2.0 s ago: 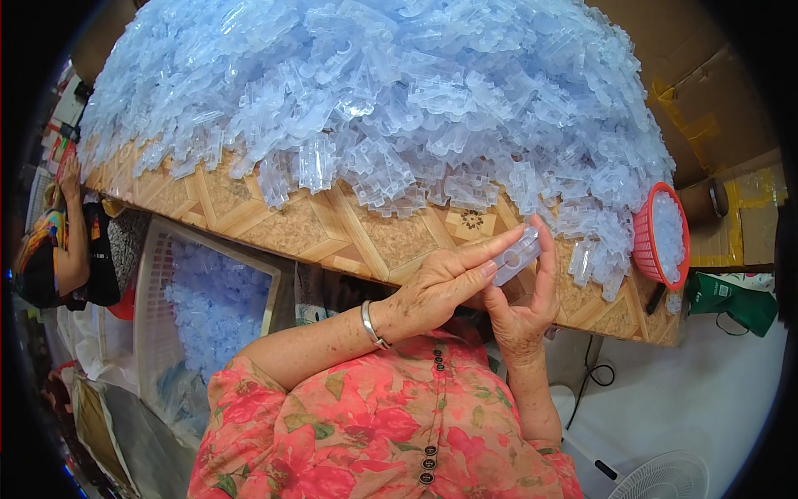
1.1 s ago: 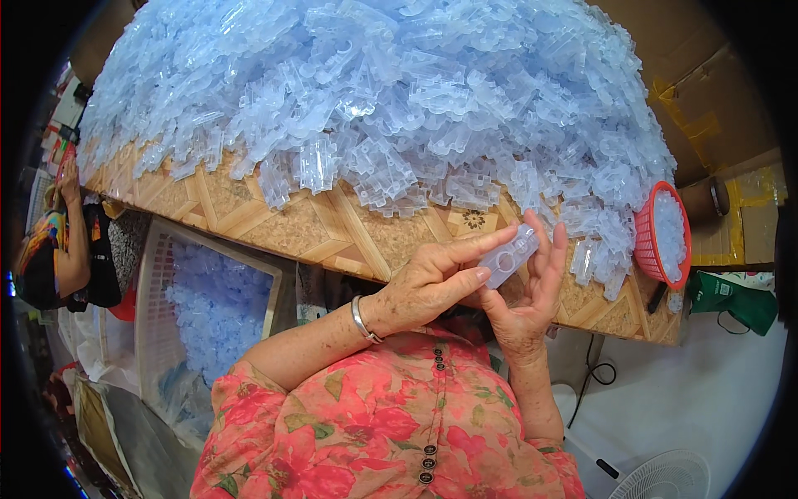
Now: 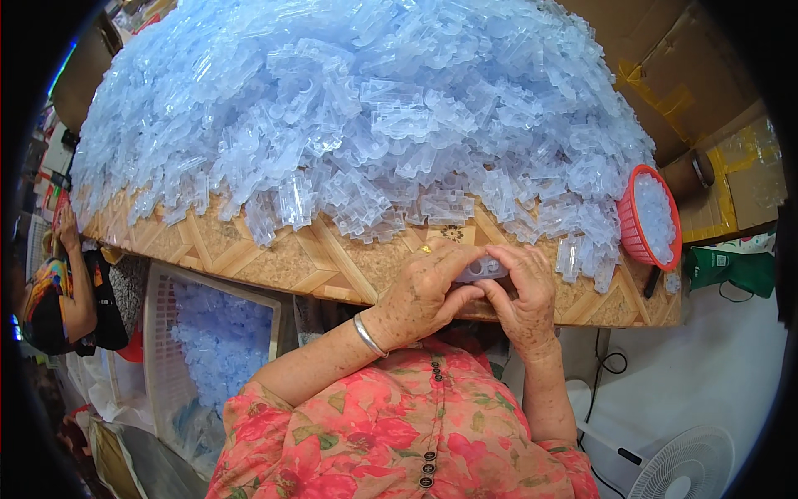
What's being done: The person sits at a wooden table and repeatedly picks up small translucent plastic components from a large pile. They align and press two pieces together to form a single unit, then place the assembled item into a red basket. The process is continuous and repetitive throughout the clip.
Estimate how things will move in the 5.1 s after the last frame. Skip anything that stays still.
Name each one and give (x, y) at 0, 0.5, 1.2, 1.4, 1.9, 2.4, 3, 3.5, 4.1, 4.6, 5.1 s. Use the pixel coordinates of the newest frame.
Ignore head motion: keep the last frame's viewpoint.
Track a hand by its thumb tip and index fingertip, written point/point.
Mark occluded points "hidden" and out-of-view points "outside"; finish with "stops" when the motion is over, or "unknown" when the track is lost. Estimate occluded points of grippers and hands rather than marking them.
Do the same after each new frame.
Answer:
left hand: (473, 286)/(484, 252) (456, 282)/(466, 255) (462, 282)/(472, 253) (460, 281)/(469, 251) (464, 282)/(471, 251) (467, 282)/(473, 250) (469, 287)/(477, 255) (472, 287)/(477, 252) (469, 284)/(477, 257) (479, 272)/(473, 256) (491, 267)/(481, 265)
right hand: (482, 282)/(491, 249) (476, 282)/(492, 248) (653, 215)/(660, 216) (618, 226)/(623, 221) (547, 272)/(544, 256) (508, 281)/(511, 258) (510, 277)/(513, 262) (489, 284)/(492, 263) (482, 277)/(486, 257) (483, 274)/(487, 257) (507, 266)/(505, 253)

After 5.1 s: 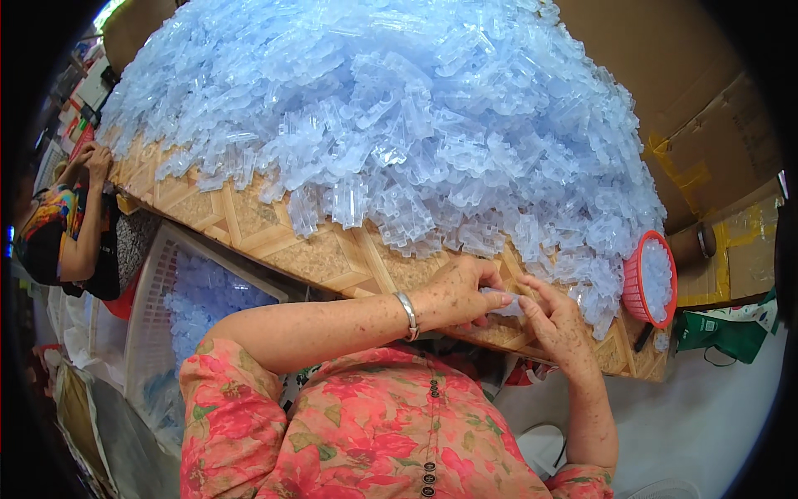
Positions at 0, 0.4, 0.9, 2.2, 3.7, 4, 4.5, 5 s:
translucent plastic half shell: hidden (536, 270) (536, 270) (523, 288) (486, 294) (482, 285) stops
translucent plastic half shell: hidden (522, 247) (522, 247) (522, 247) (517, 266) (515, 285) (528, 281) (502, 291)
left hand: (508, 300)/(498, 296) (500, 304)/(496, 301) (489, 311)/(494, 299) (474, 320)/(485, 284) (472, 302)/(487, 267) (474, 298)/(485, 265) (485, 302)/(488, 267) (491, 302)/(495, 263)
right hand: (521, 302)/(520, 290) (506, 298)/(507, 307) (507, 298)/(506, 300) (516, 314)/(530, 298) (517, 292)/(530, 267) (512, 301)/(524, 290) (520, 305)/(528, 300) (495, 325)/(501, 304)

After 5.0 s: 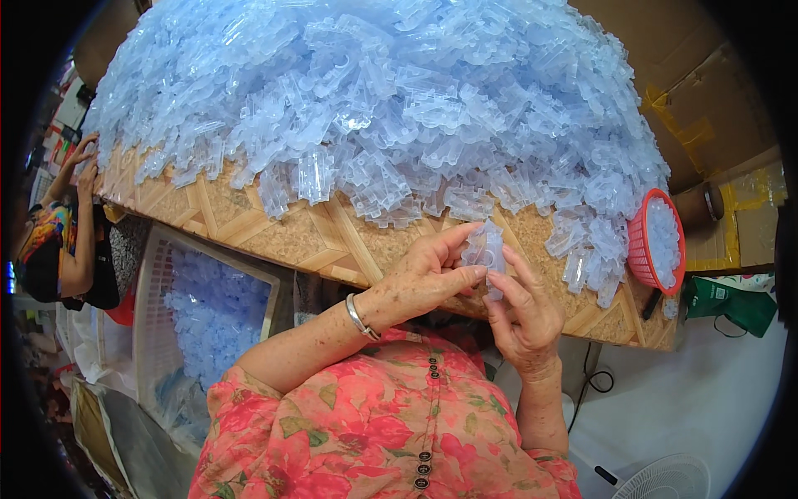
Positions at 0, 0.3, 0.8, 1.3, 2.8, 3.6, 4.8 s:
translucent plastic half shell: (478, 253) (487, 262) (492, 268) (488, 266) (493, 262) stops
left hand: (481, 271)/(485, 227) (476, 252)/(489, 233) (487, 268)/(500, 238) (486, 265)/(505, 235) (485, 271)/(501, 231) (483, 271)/(498, 231) (479, 271)/(497, 238)
right hand: (489, 295)/(491, 273) (484, 297)/(493, 265) (473, 296)/(517, 233) (470, 295)/(512, 234) (468, 287)/(517, 232) (467, 289)/(512, 235) (501, 277)/(514, 249)

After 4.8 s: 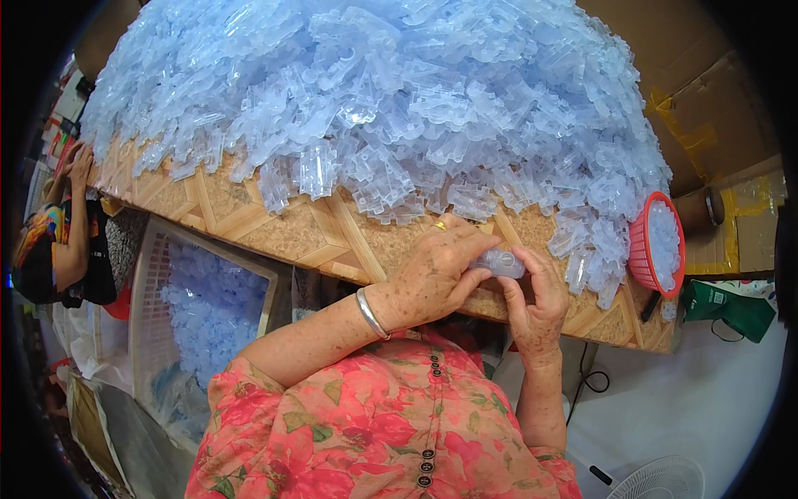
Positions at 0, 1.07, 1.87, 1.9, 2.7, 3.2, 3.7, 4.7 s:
small translucent plastic cap: hidden (532, 254) (525, 270) (521, 267) hidden hidden hidden hidden
left hand: (481, 270)/(499, 237) (477, 269)/(490, 241) (479, 276)/(492, 243) (479, 276)/(492, 243) (481, 276)/(491, 243) (507, 265)/(509, 253) (505, 275)/(506, 262) (246, 301)/(241, 259)
right hand: (502, 276)/(516, 248) (536, 262)/(543, 261) (523, 282)/(536, 263) (518, 280)/(532, 261) (501, 273)/(518, 247) (513, 257)/(507, 261) (510, 264)/(507, 269) (495, 230)/(497, 215)

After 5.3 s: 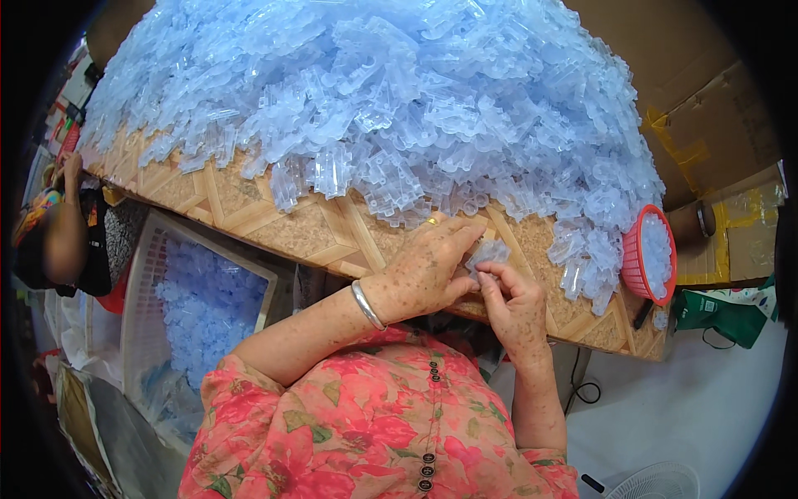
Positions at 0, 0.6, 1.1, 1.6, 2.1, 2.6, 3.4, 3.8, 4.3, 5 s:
translucent plastic half shell: (487, 256) (485, 260) (488, 258) (488, 258) (486, 255) (502, 267) (488, 280) (487, 256) (484, 257) (485, 273)
translucent plastic half shell: hidden hidden hidden (524, 155) (538, 255) (516, 265) (498, 279) (556, 283) (539, 281) (497, 271)
left hand: (473, 284)/(483, 225) (466, 284)/(483, 236) (464, 276)/(483, 240) (465, 278)/(482, 243) (467, 280)/(484, 232) (479, 283)/(488, 262) (497, 263)/(491, 285) (482, 276)/(477, 248) (462, 280)/(475, 233) (478, 298)/(490, 253)
right hand: (485, 274)/(486, 266) (526, 252)/(527, 244) (517, 229)/(525, 211) (510, 154)/(519, 142) (542, 277)/(551, 263) (505, 285)/(534, 244) (477, 316)/(508, 254) (593, 297)/(544, 257) (565, 290)/(525, 258) (471, 292)/(510, 250)

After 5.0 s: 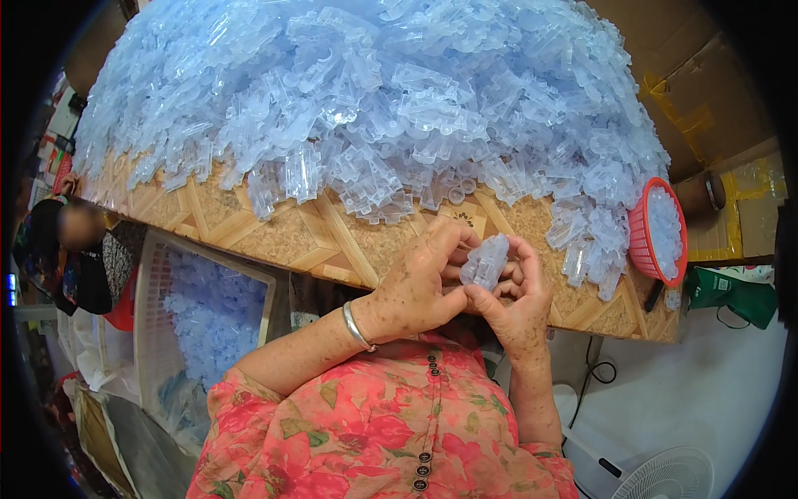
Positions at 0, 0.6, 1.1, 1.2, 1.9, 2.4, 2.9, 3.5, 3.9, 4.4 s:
translucent plastic half shell: (475, 266) (489, 265) (489, 253) (489, 252) (499, 281) (493, 272) (490, 268) (485, 267) (489, 264) (488, 259)
translucent plastic half shell: (490, 261) (525, 278) (524, 287) (522, 281) (529, 276) (510, 278) (536, 269) (525, 266) (531, 265) (547, 261)
left hand: (471, 292)/(480, 243) (482, 273)/(492, 235) (486, 282)/(478, 216) (489, 282)/(481, 216) (489, 284)/(507, 256) (482, 283)/(500, 234) (477, 266)/(497, 240) (463, 249)/(491, 248) (460, 246)/(490, 246) (468, 241)/(495, 228)
right hand: (463, 285)/(505, 236) (499, 314)/(534, 240) (503, 321)/(534, 250) (499, 311)/(537, 246) (486, 308)/(548, 240) (470, 314)/(528, 243) (559, 291)/(525, 243) (559, 265)/(523, 250) (564, 268)/(531, 253) (552, 288)/(556, 250)

